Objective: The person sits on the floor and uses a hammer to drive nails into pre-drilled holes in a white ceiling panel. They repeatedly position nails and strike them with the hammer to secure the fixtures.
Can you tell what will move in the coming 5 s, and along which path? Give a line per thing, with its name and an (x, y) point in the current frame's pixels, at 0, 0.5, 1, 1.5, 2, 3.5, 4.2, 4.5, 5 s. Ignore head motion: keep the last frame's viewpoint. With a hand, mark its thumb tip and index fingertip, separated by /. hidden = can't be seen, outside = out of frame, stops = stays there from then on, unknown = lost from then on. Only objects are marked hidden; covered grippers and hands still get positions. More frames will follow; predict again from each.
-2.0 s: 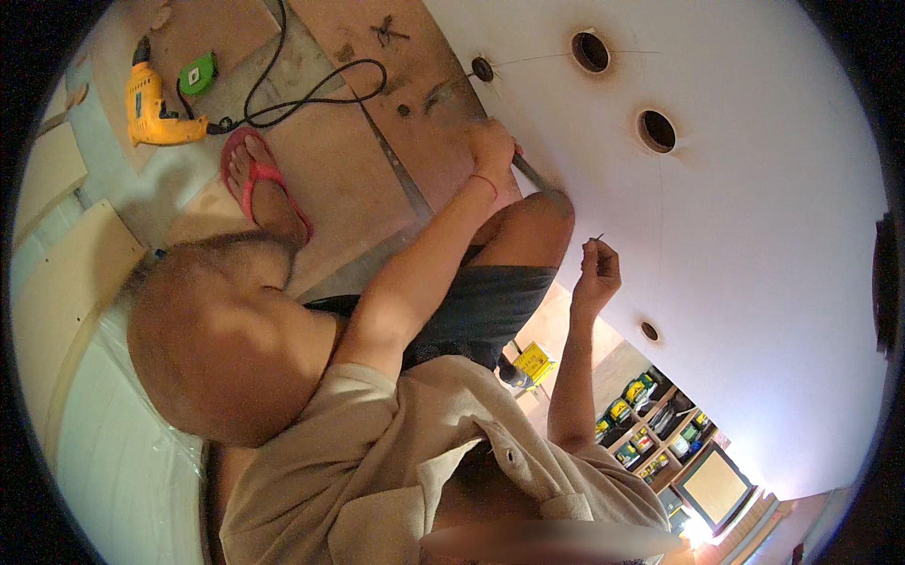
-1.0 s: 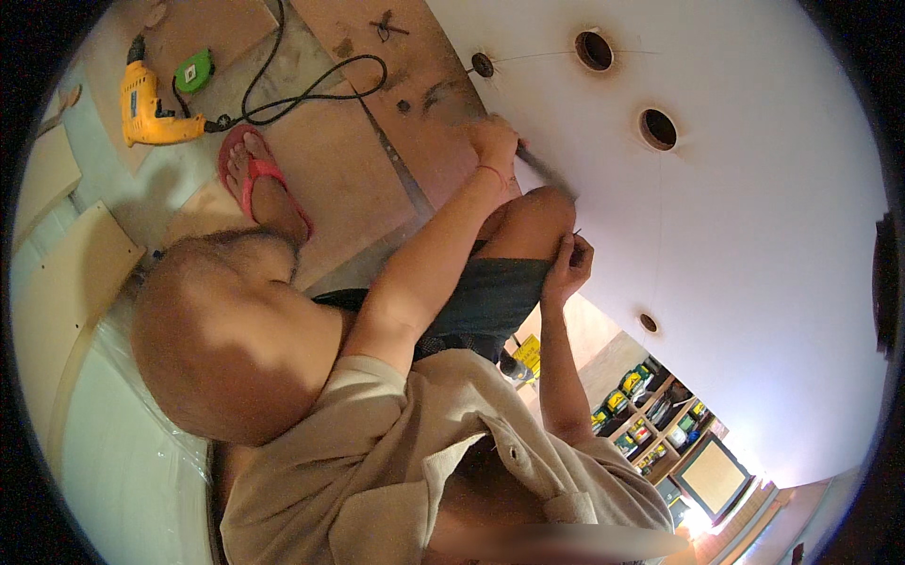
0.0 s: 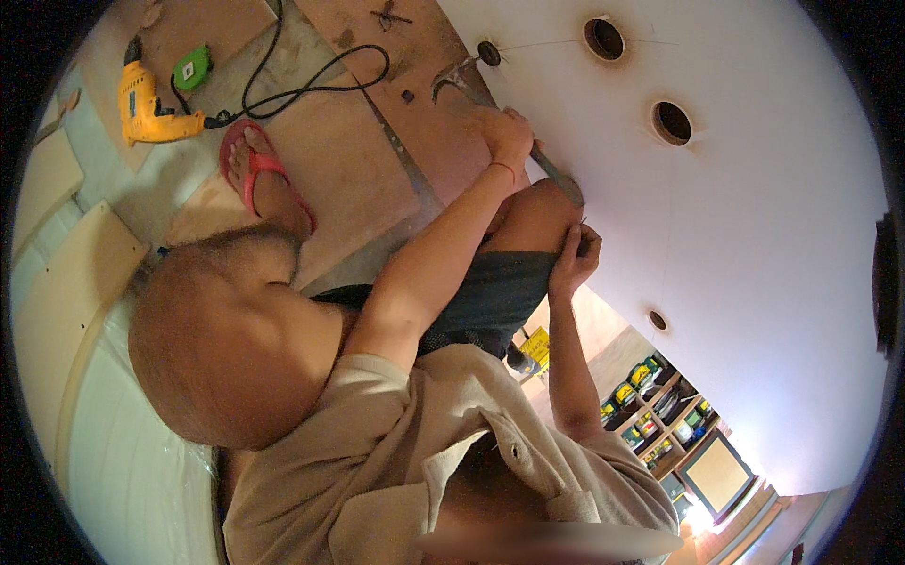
claw hammer with grey handle: (512, 136) (511, 128) (493, 129) (512, 139) (504, 123) (429, 141) (412, 136) stops
left hand: (501, 108)/(495, 112) (506, 102)/(501, 108) (509, 115)/(495, 117) (510, 118)/(494, 112) (503, 102)/(496, 104) (450, 93)/(427, 97) (479, 43)/(474, 60) (480, 45)/(475, 61) (497, 58)/(476, 48)

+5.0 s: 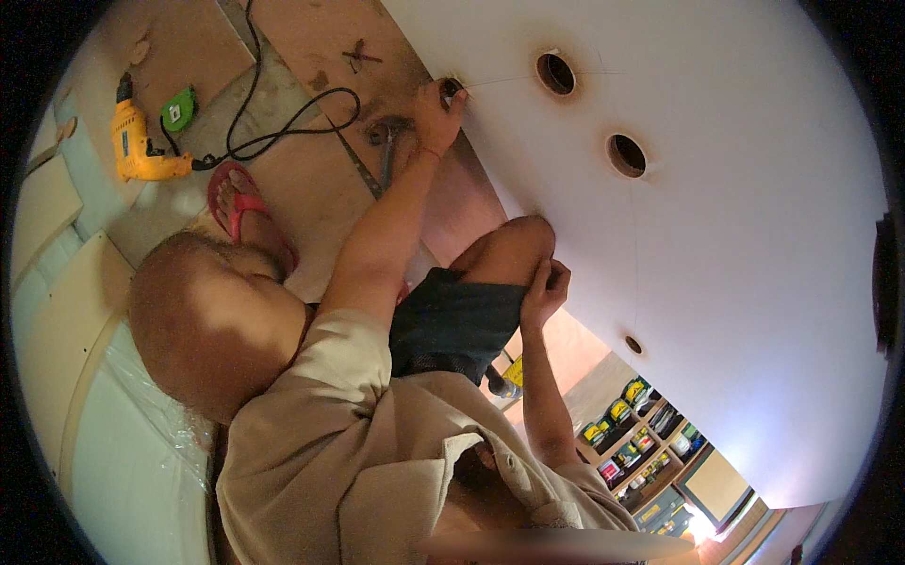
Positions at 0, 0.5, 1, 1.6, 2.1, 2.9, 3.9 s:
claw hammer with grey handle: (386, 175) (386, 175) (387, 172) (394, 84) (404, 76) (413, 136) (416, 149)
left hand: (466, 92)/(447, 83) (462, 91)/(446, 85) (406, 162)/(376, 154) (406, 71)/(399, 89) (414, 62)/(409, 71) (423, 118)/(413, 106) (421, 141)/(414, 128)
right hand: (546, 260)/(548, 261) (547, 262)/(547, 262) (546, 261)/(547, 261) (539, 256)/(540, 257) (542, 253)/(541, 253) (533, 253)/(535, 247) (529, 259)/(532, 253)

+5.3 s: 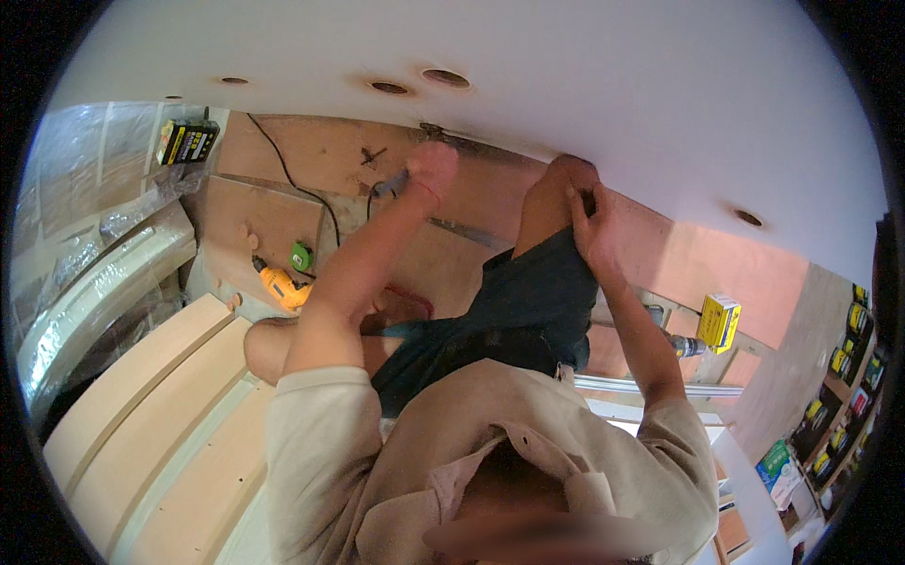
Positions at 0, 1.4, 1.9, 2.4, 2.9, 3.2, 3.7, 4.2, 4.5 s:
claw hammer with grey handle: (413, 165) (394, 198) (451, 193) (443, 163) (459, 178) (462, 175) (462, 160) stops
left hand: (447, 164)/(442, 166) (425, 188)/(413, 186) (429, 176)/(438, 181) (433, 151)/(444, 144) (433, 159)/(439, 156) (434, 157)/(444, 156) (425, 157)/(445, 158) (435, 147)/(447, 139) (440, 148)/(446, 139)

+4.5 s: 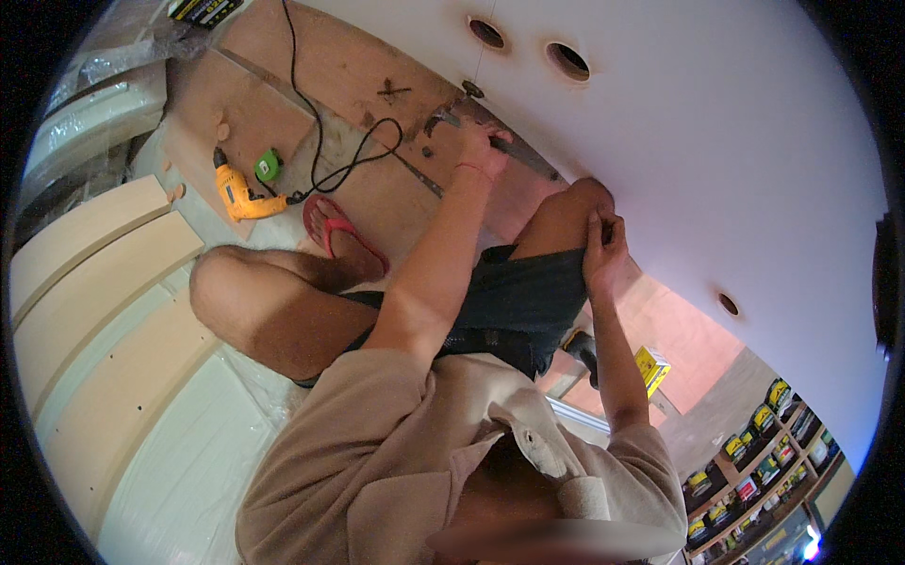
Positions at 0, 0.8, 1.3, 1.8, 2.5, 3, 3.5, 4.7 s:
claw hammer with grey handle: (495, 140) (492, 145) (492, 144) (495, 140) (454, 199) (447, 179) stops
left hand: (473, 113)/(482, 108) (466, 128)/(484, 134) (466, 119)/(478, 122) (462, 120)/(477, 124) (455, 115)/(448, 118) (473, 96)/(473, 103) (479, 95)/(478, 103) (485, 97)/(490, 104)

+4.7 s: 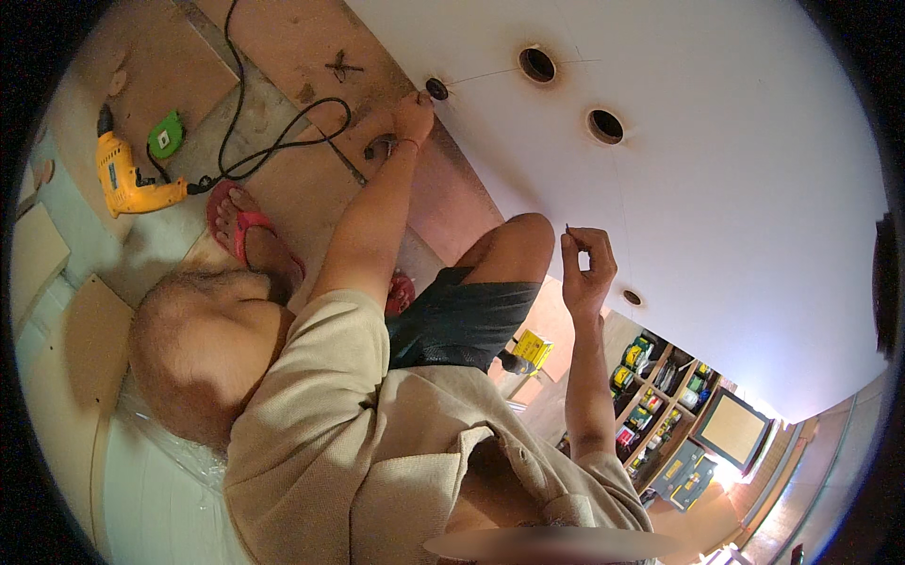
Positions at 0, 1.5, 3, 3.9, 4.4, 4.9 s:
claw hammer with grey handle: (387, 177) (387, 177) (387, 177) (394, 191) (407, 186) (393, 191)
small dark nail: (567, 227) (843, 295) (841, 291) hidden hidden hidden
left hand: (427, 95)/(427, 103) (430, 98)/(420, 102) (422, 91)/(419, 98) (401, 173)/(384, 159) (411, 170)/(397, 152) (401, 165)/(402, 148)
right hand: (566, 238)/(570, 234) (837, 288)/(839, 301) (836, 279)/(838, 292) (837, 286)/(837, 301) unknown

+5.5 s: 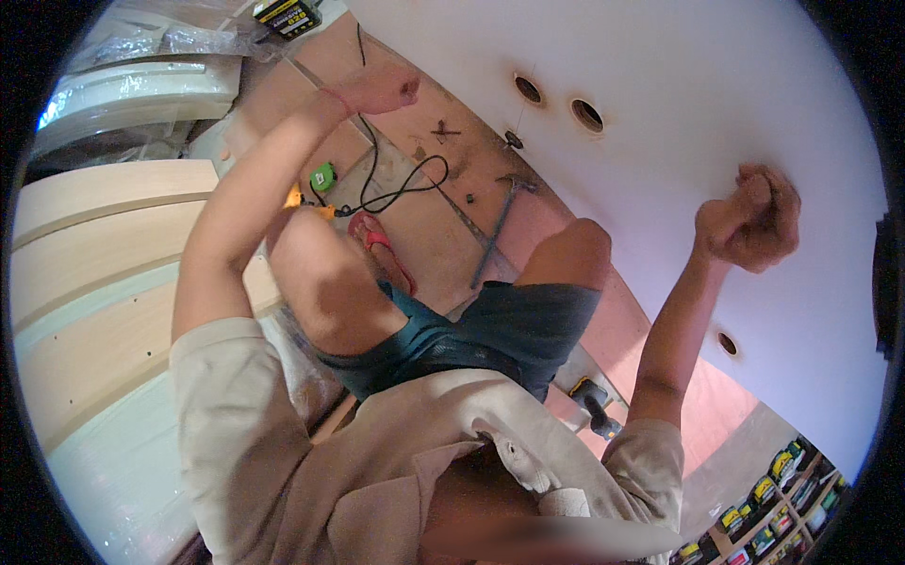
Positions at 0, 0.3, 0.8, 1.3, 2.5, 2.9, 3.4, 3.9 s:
left hand: (414, 95)/(406, 87) (375, 133)/(367, 127) (417, 163)/(415, 163) (442, 100)/(446, 90) (519, 154)/(519, 154) (518, 153)/(519, 157) (518, 154)/(519, 157) (521, 160)/(521, 163)
right hand: (756, 169)/(753, 167) (688, 162)/(683, 153) (540, 191)/(537, 191) (518, 182)/(514, 187) (528, 166)/(520, 171) (528, 167)/(519, 173) (524, 153)/(517, 162) (521, 153)/(521, 161)

